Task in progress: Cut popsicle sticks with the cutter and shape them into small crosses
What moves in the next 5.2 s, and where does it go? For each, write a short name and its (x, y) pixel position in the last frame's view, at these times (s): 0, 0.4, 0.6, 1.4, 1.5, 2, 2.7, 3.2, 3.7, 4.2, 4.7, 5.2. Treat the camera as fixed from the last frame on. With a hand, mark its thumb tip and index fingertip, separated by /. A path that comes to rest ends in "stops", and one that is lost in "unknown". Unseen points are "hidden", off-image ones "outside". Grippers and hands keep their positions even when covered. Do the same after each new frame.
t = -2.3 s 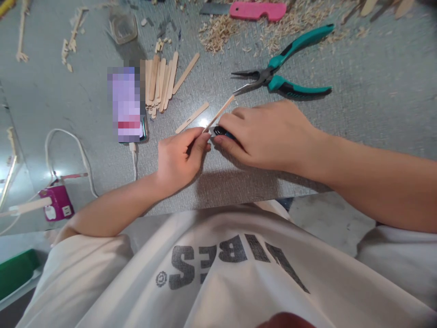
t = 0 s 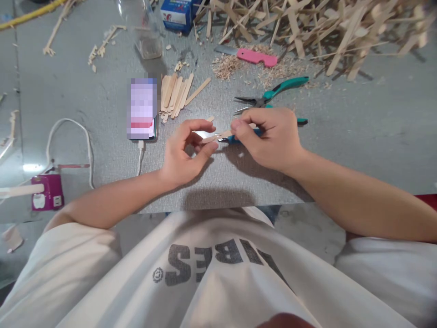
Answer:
wooden popsicle stick: (222, 136) (228, 139) (225, 141) (223, 127) (214, 117) (179, 100) (209, 110) (215, 119) (212, 126) (220, 119) (230, 129) (232, 134)
slotted wooden popsicle stick: (209, 119) (209, 119) (209, 119) (209, 119) (209, 119) (199, 114) (213, 130) (215, 137) (213, 141) (213, 133) (214, 140) (211, 145)
left hand: (220, 141)/(212, 132) (218, 144)/(215, 146) (215, 143)/(213, 146) (212, 140)/(209, 149) (207, 133)/(206, 143) (186, 108)/(191, 122) (210, 125)/(208, 138) (211, 140)/(208, 147) (208, 148)/(202, 152) (216, 131)/(211, 144) (220, 137)/(211, 148) (229, 146)/(208, 153)
right hand: (224, 121)/(240, 140) (225, 132)/(247, 146) (223, 134)/(240, 149) (222, 117)/(226, 129) (221, 97)/(221, 116) (211, 117)/(210, 120) (209, 137)/(221, 137) (209, 140)/(223, 151) (203, 143)/(224, 152) (204, 136)/(217, 146) (224, 135)/(217, 138) (219, 143)/(216, 146)

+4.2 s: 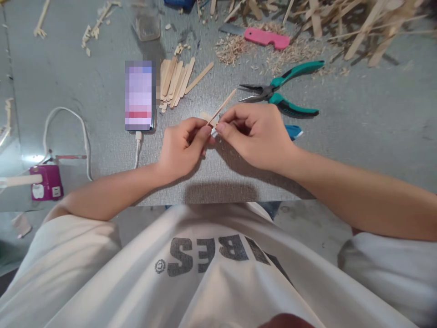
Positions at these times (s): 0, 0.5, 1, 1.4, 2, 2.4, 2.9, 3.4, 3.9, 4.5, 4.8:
blue utility cutter: (292, 131) (292, 131) (292, 131) (292, 131) (292, 131) (292, 131) (249, 124) (253, 104) (237, 117) (242, 116) (280, 75)
wooden popsicle stick: (221, 108) (232, 119) (233, 124) (221, 108) (231, 115) (205, 89) (207, 87) (202, 84) (210, 88) (214, 95) (208, 97)
slotted wooden popsicle stick: (212, 123) (214, 131) (210, 136) (206, 124) (217, 141) (211, 145) (207, 147) stops
left hand: (216, 121)/(211, 135) (220, 126)/(211, 139) (230, 137)/(208, 145) (220, 123)/(208, 141) (221, 133)/(212, 144) (199, 102)/(194, 118) (202, 103)/(195, 109) (199, 100)/(193, 116) (205, 106)/(196, 119) (208, 109)/(195, 127) (206, 109)/(192, 127)
right hand: (204, 126)/(217, 138) (226, 126)/(218, 129) (219, 134)/(216, 138) (222, 127)/(222, 134) (224, 145)/(205, 145) unknown

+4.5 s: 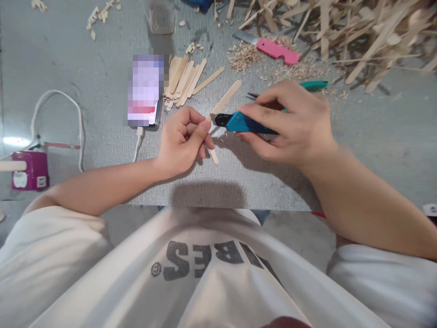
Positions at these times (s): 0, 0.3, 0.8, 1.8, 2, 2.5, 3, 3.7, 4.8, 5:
blue utility cutter: (249, 124) (293, 90) (247, 124) (260, 108) (258, 109) (248, 111) (248, 124) (240, 127) (237, 126) (242, 120)
wooden popsicle stick: (224, 99) (218, 101) (219, 99) (215, 99) (210, 91) (218, 97) (227, 105) (220, 97) (216, 96) (213, 94)
left hand: (217, 113)/(200, 129) (214, 113)/(196, 129) (212, 114)/(199, 129) (209, 109)/(193, 126) (202, 106)/(194, 124) (209, 115)/(201, 121) (217, 123)/(204, 125) (214, 119)/(199, 126) (213, 114)/(195, 127) (207, 112)/(193, 124)
right hand: (234, 131)/(227, 116) (259, 114)/(266, 78) (232, 132)/(227, 115) (236, 121)/(238, 100) (238, 121)/(242, 103) (235, 120)/(240, 110) (238, 141)/(226, 112) (224, 141)/(222, 118) (222, 134)/(226, 115) (229, 128)/(233, 108)

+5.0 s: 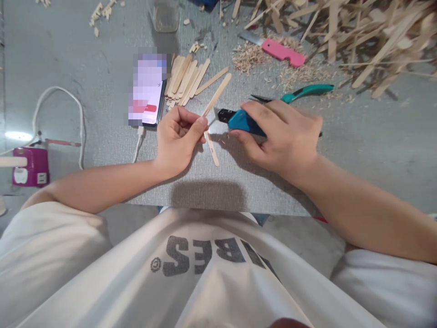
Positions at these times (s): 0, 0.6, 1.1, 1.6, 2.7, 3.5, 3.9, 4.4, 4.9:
blue utility cutter: (244, 122) (254, 141) (262, 130) (242, 139) (243, 140) (240, 143) (223, 162) (253, 127) (282, 105)
wooden popsicle stick: (216, 96) (238, 125) (227, 114) (225, 115) (228, 117) (223, 118) (195, 86) (196, 82) (205, 95)
slotted wooden popsicle stick: (212, 149) (212, 149) (212, 149) (212, 149) (212, 149) (212, 149) (212, 149) (225, 131) (229, 110)
left hand: (209, 113)/(195, 125) (225, 134)/(209, 134) (234, 134)/(215, 140) (232, 134)/(211, 142) (232, 138)/(209, 144) (226, 131)/(204, 139) (195, 102)/(195, 116) (194, 100)/(192, 108) (215, 110)/(201, 120)
right hand: (231, 130)/(235, 109) (234, 142)/(231, 136) (241, 130)/(236, 120) (227, 153)/(232, 139) (225, 156)/(237, 144) (223, 154)/(232, 143) (225, 162)/(223, 158) (244, 137)/(242, 135) (236, 119)/(248, 117)

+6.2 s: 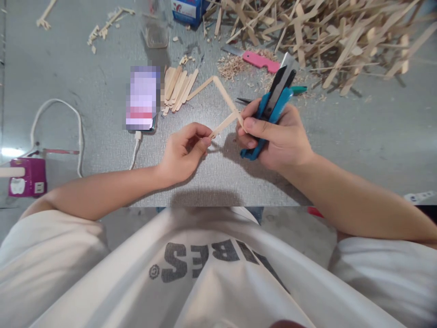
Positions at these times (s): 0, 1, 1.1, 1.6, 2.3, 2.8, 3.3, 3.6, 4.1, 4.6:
blue utility cutter: (270, 107) (272, 106) (273, 106) (259, 118) (243, 133) (246, 134) (258, 115) (242, 147) (232, 154) (230, 150)
wooden popsicle stick: (225, 123) (226, 126) (225, 127) (225, 134) (230, 135) (231, 137) (224, 149) (213, 134) (211, 135) (215, 140)
slotted wooden popsicle stick: (229, 101) (231, 106) (229, 109) (224, 123) (211, 139) (213, 141) (219, 157) (206, 141) (203, 140) (205, 145)
left hand: (218, 135)/(210, 141) (208, 139)/(210, 144) (206, 140)/(209, 145) (205, 145)/(208, 150) (214, 148)/(210, 151) (220, 148)/(208, 151) (230, 161)/(206, 156) (222, 141)/(196, 143) (214, 128)/(201, 144) unknown
right hand: (231, 124)/(242, 121) (230, 130)/(244, 122) (230, 133)/(245, 125) (223, 146)/(236, 135) (211, 157)/(225, 151) (213, 154)/(227, 151) (231, 130)/(233, 135) (244, 141)/(240, 162) (221, 146)/(214, 158) (219, 148)/(211, 160)

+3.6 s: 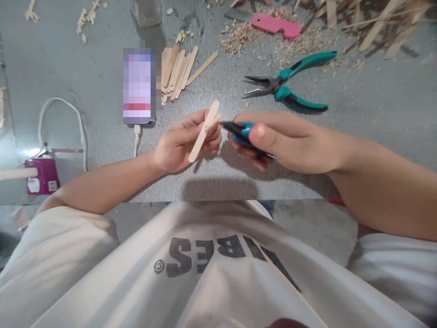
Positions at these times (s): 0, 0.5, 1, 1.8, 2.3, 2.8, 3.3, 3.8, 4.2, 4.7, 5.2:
blue utility cutter: (247, 136) (236, 144) (233, 140) (250, 131) (250, 127) (253, 120) (262, 135) (248, 153) (246, 153) (242, 154) (229, 138)
wooden popsicle stick: (214, 123) (214, 123) (218, 130) (226, 141) (228, 129) (227, 131) (210, 112) (216, 117) (223, 123) (224, 130) (227, 128)
slotted wooden popsicle stick: (204, 131) (203, 130) (205, 136) (209, 149) (206, 142) (208, 143) (199, 128) (205, 134) (206, 135) stops
left hand: (223, 130)/(197, 134) (216, 115)/(203, 135) unknown
right hand: (248, 128)/(247, 153) (222, 137)/(217, 150) (219, 138)/(214, 152) (207, 138)/(243, 151) (203, 130)/(234, 148) (206, 134)/(236, 146) (240, 100)/(232, 136) (218, 133)/(229, 156) (216, 138)/(225, 158) (217, 140)/(228, 161) (217, 139)/(239, 160)

